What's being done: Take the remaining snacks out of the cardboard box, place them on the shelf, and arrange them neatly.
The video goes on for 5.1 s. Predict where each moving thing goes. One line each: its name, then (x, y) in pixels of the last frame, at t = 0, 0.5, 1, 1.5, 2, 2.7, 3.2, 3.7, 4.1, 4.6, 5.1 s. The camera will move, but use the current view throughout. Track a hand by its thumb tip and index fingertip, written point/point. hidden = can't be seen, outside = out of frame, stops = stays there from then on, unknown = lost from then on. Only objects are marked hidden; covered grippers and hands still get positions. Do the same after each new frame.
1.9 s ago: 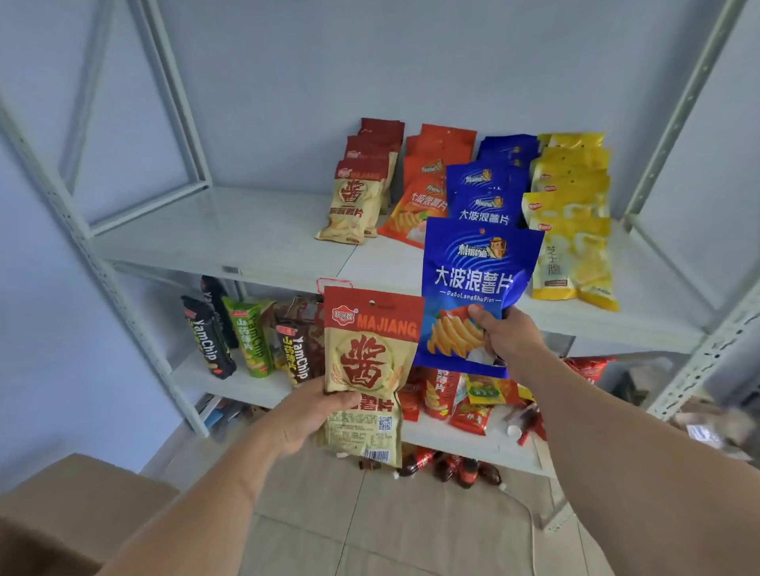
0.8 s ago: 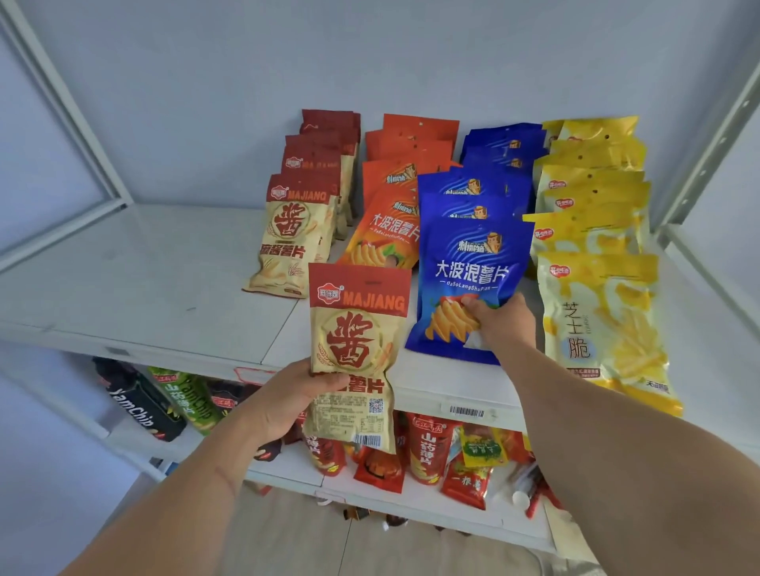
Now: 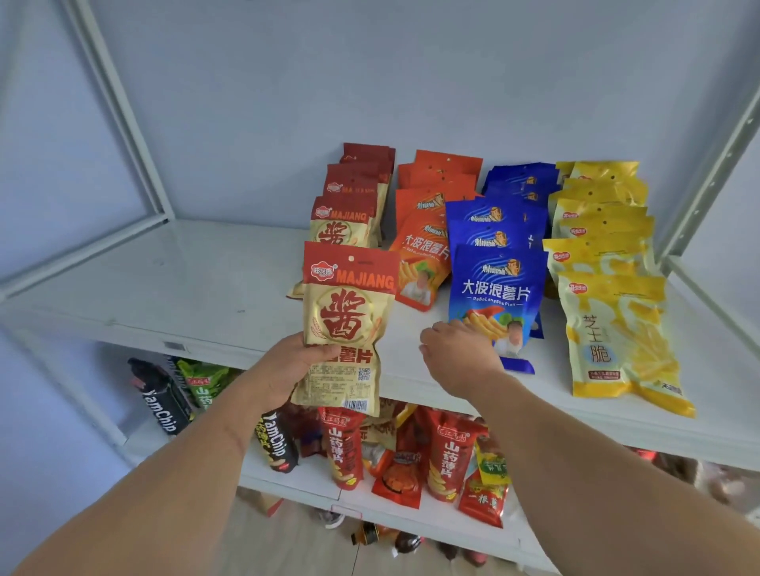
red and cream Majiang chip bag: (344, 327) (327, 269) (330, 262) (334, 267) (331, 270) (332, 273) (328, 278) (329, 286) (330, 290) (331, 271) (341, 262)
left hand: (342, 349)/(347, 344) (313, 269)/(315, 272) (318, 251)/(315, 254) (314, 253)/(304, 259) (304, 241)/(293, 247) (316, 241)/(322, 244) (314, 214)/(319, 225) (311, 176)/(329, 193) (312, 174)/(332, 195) (340, 278)/(338, 249) (347, 269)/(342, 241)
right hand: (425, 339)/(429, 339) (368, 286)/(376, 292) (343, 267)/(357, 280) (339, 271)/(358, 285) (329, 233)/(361, 242) (337, 232)/(347, 246) (347, 204)/(364, 224) (364, 170)/(373, 196) (367, 175)/(370, 196) (341, 168)/(371, 147) (331, 169)/(353, 158)

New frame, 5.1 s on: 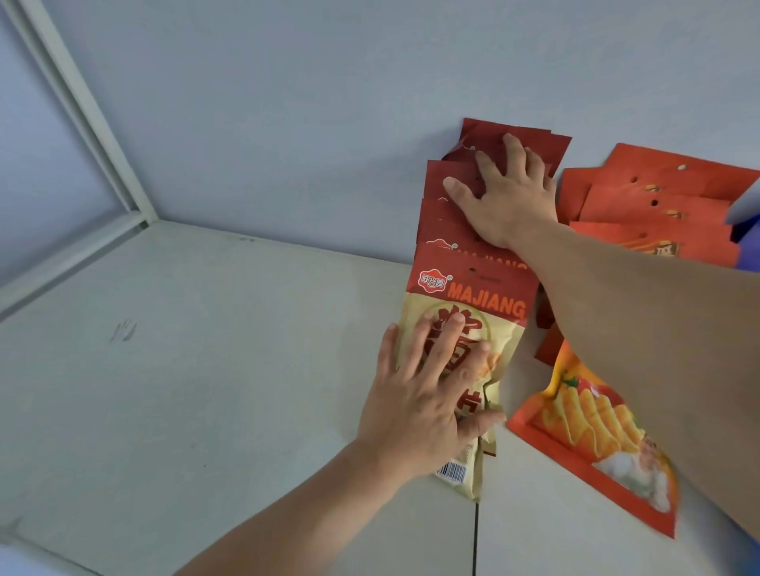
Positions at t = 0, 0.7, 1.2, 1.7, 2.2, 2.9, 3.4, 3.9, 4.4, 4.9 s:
red and cream Majiang chip bag: (457, 362) (452, 354) (440, 356) (432, 354) stops
orange potato chip bag: (600, 422) (600, 422) (600, 422) (647, 407) (643, 378) (632, 372) (617, 376) (616, 379) (601, 384) (668, 379)
left hand: (493, 411)/(476, 340) (485, 393)/(470, 336) (538, 391)/(508, 326) (648, 357)/(550, 302) (635, 314)/(565, 289) (622, 288)/(581, 256) (612, 249)/(579, 242) (633, 189)/(573, 203) (617, 180)/(577, 209) (728, 379)/(685, 304)
right hand: (450, 179)/(481, 151) (478, 189)/(516, 149) (620, 330)/(663, 305) (682, 371)/(717, 351) (705, 315)/(740, 309) (720, 266)/(722, 268) (723, 252)/(707, 265) (746, 224)/(697, 243) (732, 203)/(680, 229) (653, 189)/(686, 156)

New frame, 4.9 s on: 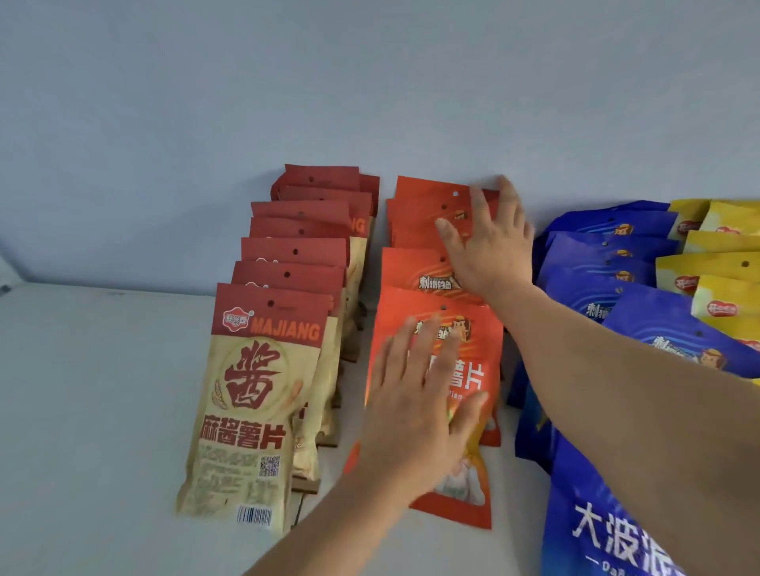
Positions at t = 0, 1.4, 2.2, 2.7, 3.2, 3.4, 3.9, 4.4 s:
blue potato chip bag: (606, 534) (606, 534) (580, 536) (577, 513) (605, 518) (606, 524) (585, 515) (587, 494)
orange potato chip bag: (433, 398) (424, 384) stops
blue potato chip bag: (621, 391) (621, 391) (621, 391) (624, 372) (624, 368) (616, 364) (609, 362) (608, 359)
blue potato chip bag: (679, 338) (679, 338) (679, 338) (679, 338) (632, 313) (631, 311) (631, 307) (622, 303)
left hand: (485, 390)/(456, 323) (558, 496)/(506, 420) (589, 459)/(545, 450) (598, 437)/(552, 412) (610, 395)/(583, 372) (603, 388)/(570, 361) (602, 412)/(527, 366) outside/(636, 525)
right hand: (443, 219)/(473, 187) (529, 362)/(542, 315) outside (680, 515)/(693, 485) (713, 391)/(688, 378) (714, 394)/(686, 383) (653, 404)/(655, 409) (648, 380)/(656, 381)

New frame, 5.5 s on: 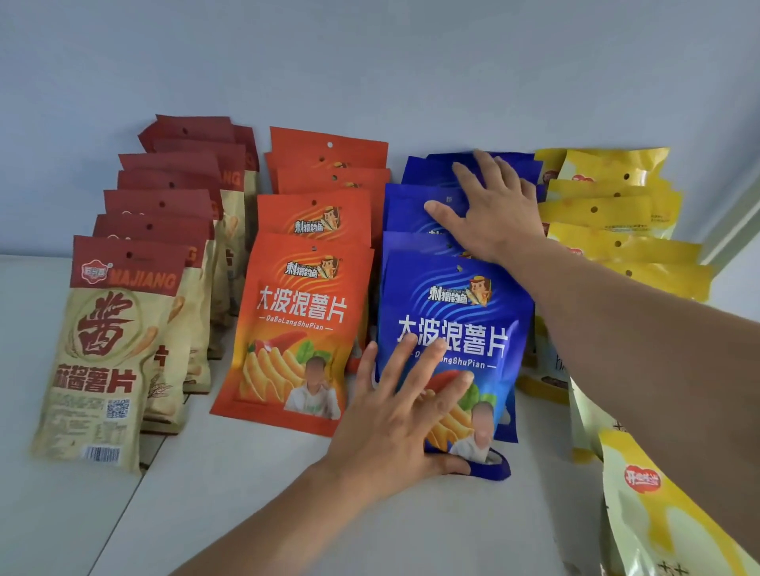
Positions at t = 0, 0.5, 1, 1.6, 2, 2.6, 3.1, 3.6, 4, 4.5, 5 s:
blue potato chip bag: (449, 356) (443, 353) (446, 344) (436, 341) (441, 348) (447, 364) stops
yellow cheese crisp bag: (671, 523) (671, 523) (671, 523) (671, 523) (671, 523) (667, 557) (646, 455) (630, 389) (610, 380) (614, 383) (608, 389)
blue potato chip bag: (422, 209) (424, 215) (441, 210) stops
yellow cheese crisp bag: (668, 396) (668, 396) (668, 396) (668, 396) (668, 396) (668, 396) outside (759, 288) (727, 275) (727, 274) (694, 266)
left hand: (463, 456)/(456, 368) (467, 448)/(458, 367) (474, 435)/(457, 361) (465, 415)/(448, 353) (510, 444)/(476, 376) (676, 566)/(603, 494) (664, 449)/(620, 404) (649, 360)/(599, 328) (619, 310)/(599, 303) (666, 321)/(590, 299) (650, 310)/(579, 276)
right hand: (431, 201)/(459, 164) (436, 225)/(447, 185) (508, 175)/(496, 176) (481, 279)/(526, 268) (603, 389)/(598, 357) outside (734, 486)/outside (702, 415)/(748, 383) (666, 408)/(690, 396) (673, 405)/(695, 400) (674, 299)/(688, 288)

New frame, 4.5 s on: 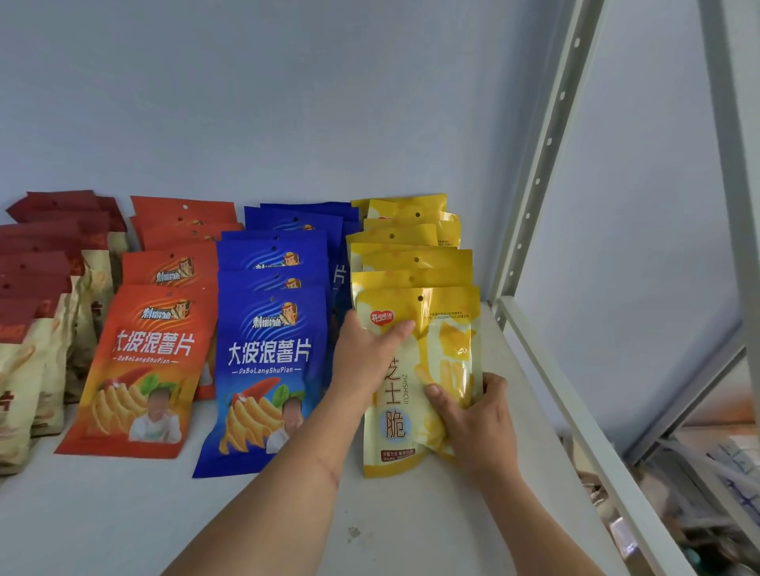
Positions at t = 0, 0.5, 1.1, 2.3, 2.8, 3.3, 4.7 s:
yellow cheese crisp bag: (419, 376) (419, 381) (415, 378) (416, 371) (413, 369) (408, 356) (413, 395)
yellow cheese crisp bag: (412, 278) (411, 280) (415, 281) (385, 281) (388, 286) (373, 273) hidden
left hand: (418, 319)/(383, 310) (411, 313)/(380, 294) (405, 307)/(397, 296) (438, 423)/(421, 361) (434, 419)/(419, 360) (441, 409)/(354, 342) (385, 501)/(371, 483)
right hand: (425, 382)/(468, 380) (426, 302)/(462, 295) (428, 305)/(454, 303) (385, 239)/(402, 210) (397, 221)/(403, 208) (431, 344)/(460, 324) (474, 515)/(480, 492)

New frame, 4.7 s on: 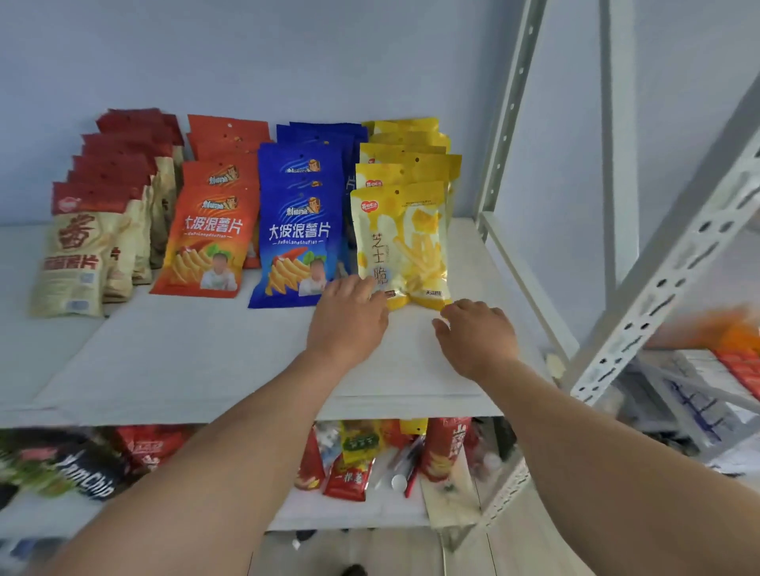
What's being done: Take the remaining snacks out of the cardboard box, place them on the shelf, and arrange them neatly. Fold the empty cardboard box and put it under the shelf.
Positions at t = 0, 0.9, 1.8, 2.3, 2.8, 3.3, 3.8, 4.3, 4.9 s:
left hand: (380, 312)/(371, 304) outside outside outside outside unknown
right hand: (439, 315)/(446, 313) outside outside outside outside outside outside outside outside

